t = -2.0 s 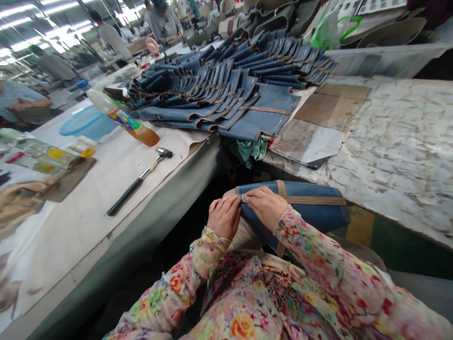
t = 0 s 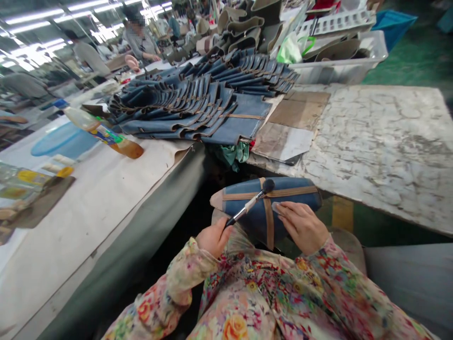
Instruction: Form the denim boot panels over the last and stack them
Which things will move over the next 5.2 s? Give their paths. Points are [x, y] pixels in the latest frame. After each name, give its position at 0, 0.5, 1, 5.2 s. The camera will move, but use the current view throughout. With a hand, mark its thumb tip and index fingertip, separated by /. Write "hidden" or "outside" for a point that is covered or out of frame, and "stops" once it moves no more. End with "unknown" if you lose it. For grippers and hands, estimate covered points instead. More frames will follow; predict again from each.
black-handled hammer: [243, 211] [246, 211] [236, 210] [132, 191]
left hand: [231, 227]/[232, 224] [227, 230]/[229, 227] [222, 230]/[224, 222] [231, 65]/[227, 72]

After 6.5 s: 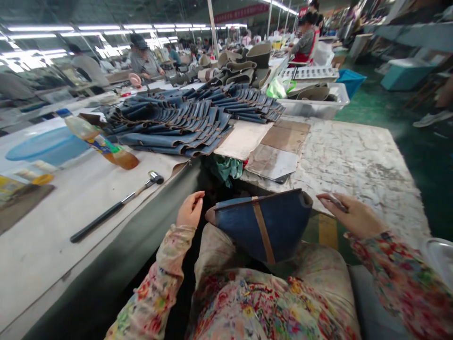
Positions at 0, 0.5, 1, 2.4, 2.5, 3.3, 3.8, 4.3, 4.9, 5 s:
denim boot panel with tan strips: [262, 225] [266, 214] [266, 215] [258, 213] [257, 212] [261, 211] [259, 212] [259, 208] [259, 215] [259, 215]
small grey smoothing stone: [335, 201] [320, 230] [321, 231] [302, 214] [299, 213] [267, 216] [265, 217] [264, 214] [260, 210] [255, 210]
left hand: [202, 200]/[205, 194] [270, 218]/[278, 208] [269, 222]/[278, 214] [295, 227]/[294, 216] [292, 226]/[292, 215] [256, 236]/[260, 221] [258, 223]/[259, 216] [260, 225]/[262, 217] [249, 227]/[252, 216] [247, 227]/[250, 216]
right hand: [320, 203]/[316, 199] [315, 230]/[312, 225] [315, 230]/[310, 223] [308, 223]/[303, 212] [303, 223]/[298, 213] [272, 223]/[266, 213] [270, 221]/[263, 216] [268, 220]/[262, 216] [267, 217]/[258, 211] [263, 218]/[253, 212]

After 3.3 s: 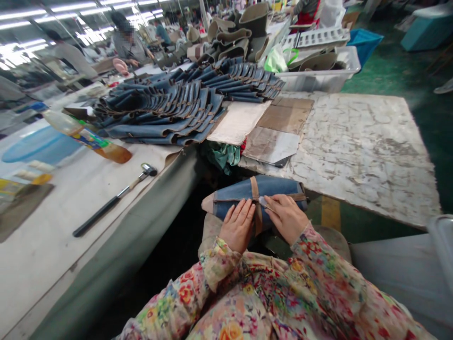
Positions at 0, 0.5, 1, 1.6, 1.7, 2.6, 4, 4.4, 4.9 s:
black-handled hammer: [118, 197] [118, 197] [118, 197] [118, 197] [118, 197] [118, 197] [163, 208] [226, 214] [234, 218]
small grey smoothing stone: [263, 201] [261, 202] [260, 200] [255, 196] [249, 197] [220, 201] [277, 203] [281, 206] [282, 208]
left hand: [251, 222]/[255, 207] [254, 210]/[255, 202] [256, 211]/[258, 203] [244, 214]/[247, 203] [242, 214]/[245, 203] [216, 213]/[218, 202] [162, 216]/[165, 219] [222, 222]/[223, 227] [226, 228]/[227, 233]
right hand: [268, 209]/[262, 199] [266, 207]/[259, 202] [264, 205]/[258, 201] [262, 202]/[253, 197] [258, 204]/[248, 199] [223, 204]/[219, 204] [283, 213]/[276, 203] [285, 216]/[278, 204] [289, 219]/[282, 208]

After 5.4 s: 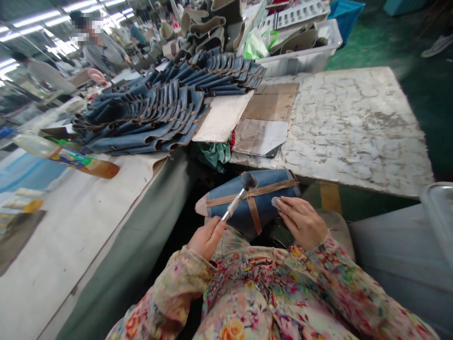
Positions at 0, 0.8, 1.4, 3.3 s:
black-handled hammer: [226, 215] [260, 201] [265, 194] [72, 235]
small grey smoothing stone: [275, 202] [277, 203] [276, 204] [292, 177]
left hand: [225, 224]/[226, 233] [253, 209]/[250, 215] [263, 201]/[258, 207] [203, 214]/[207, 206]
right hand: [284, 213]/[276, 201] [287, 214]/[275, 202] [285, 215]/[275, 203] [286, 179]/[287, 172]

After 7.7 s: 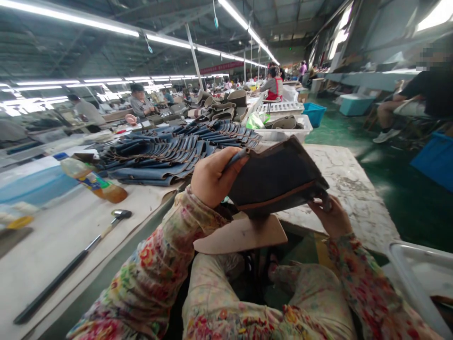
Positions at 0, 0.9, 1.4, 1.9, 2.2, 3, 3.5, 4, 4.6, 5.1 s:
denim boot panel with tan strips: [276, 178] [230, 188] [233, 225] [248, 248] [249, 235] [249, 236] [243, 232] [244, 235] [243, 233] [242, 230]
small grey smoothing stone: [322, 200] [297, 169] [251, 192] [295, 228] [297, 246] [296, 231] [299, 237] [289, 236] [277, 235] [249, 233]
left hand: [245, 160]/[245, 159] [164, 200]/[166, 196] [192, 246]/[192, 237] [188, 215]/[189, 203] [250, 239]/[255, 226] [249, 242]/[257, 234] [260, 241]/[261, 233] [281, 242]/[282, 232] [270, 243]/[271, 233] [244, 246]/[247, 235]
right hand: [308, 202]/[314, 199] [280, 173]/[283, 170] [253, 194]/[256, 195] [284, 232]/[286, 230] [289, 248]/[287, 237] [285, 231]/[284, 226] [287, 237]/[286, 232] unknown

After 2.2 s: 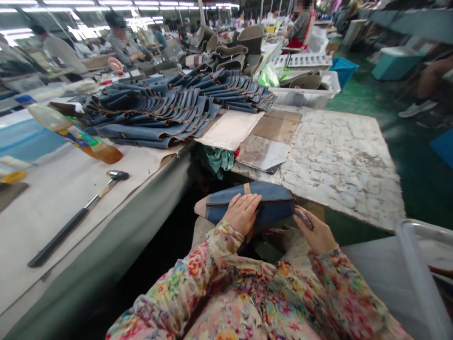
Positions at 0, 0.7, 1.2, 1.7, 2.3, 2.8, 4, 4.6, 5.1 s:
denim boot panel with tan strips: [255, 205] [254, 205] [248, 201] [248, 204] [248, 202] [248, 199] [248, 198] [247, 201] [250, 202]
small grey smoothing stone: [304, 218] [306, 205] [307, 210] [297, 209] [285, 207] [256, 203] [253, 205] [251, 199] [231, 205]
left hand: [257, 209]/[263, 197] [256, 212]/[264, 204] [267, 211]/[269, 203] [288, 214]/[290, 204] [276, 214]/[279, 204] [249, 215]/[253, 205] [245, 217]/[249, 209] [242, 216]/[244, 206] [226, 216]/[229, 205]
right hand: [296, 219]/[293, 209] [295, 204]/[292, 198] [296, 209]/[293, 204] unknown

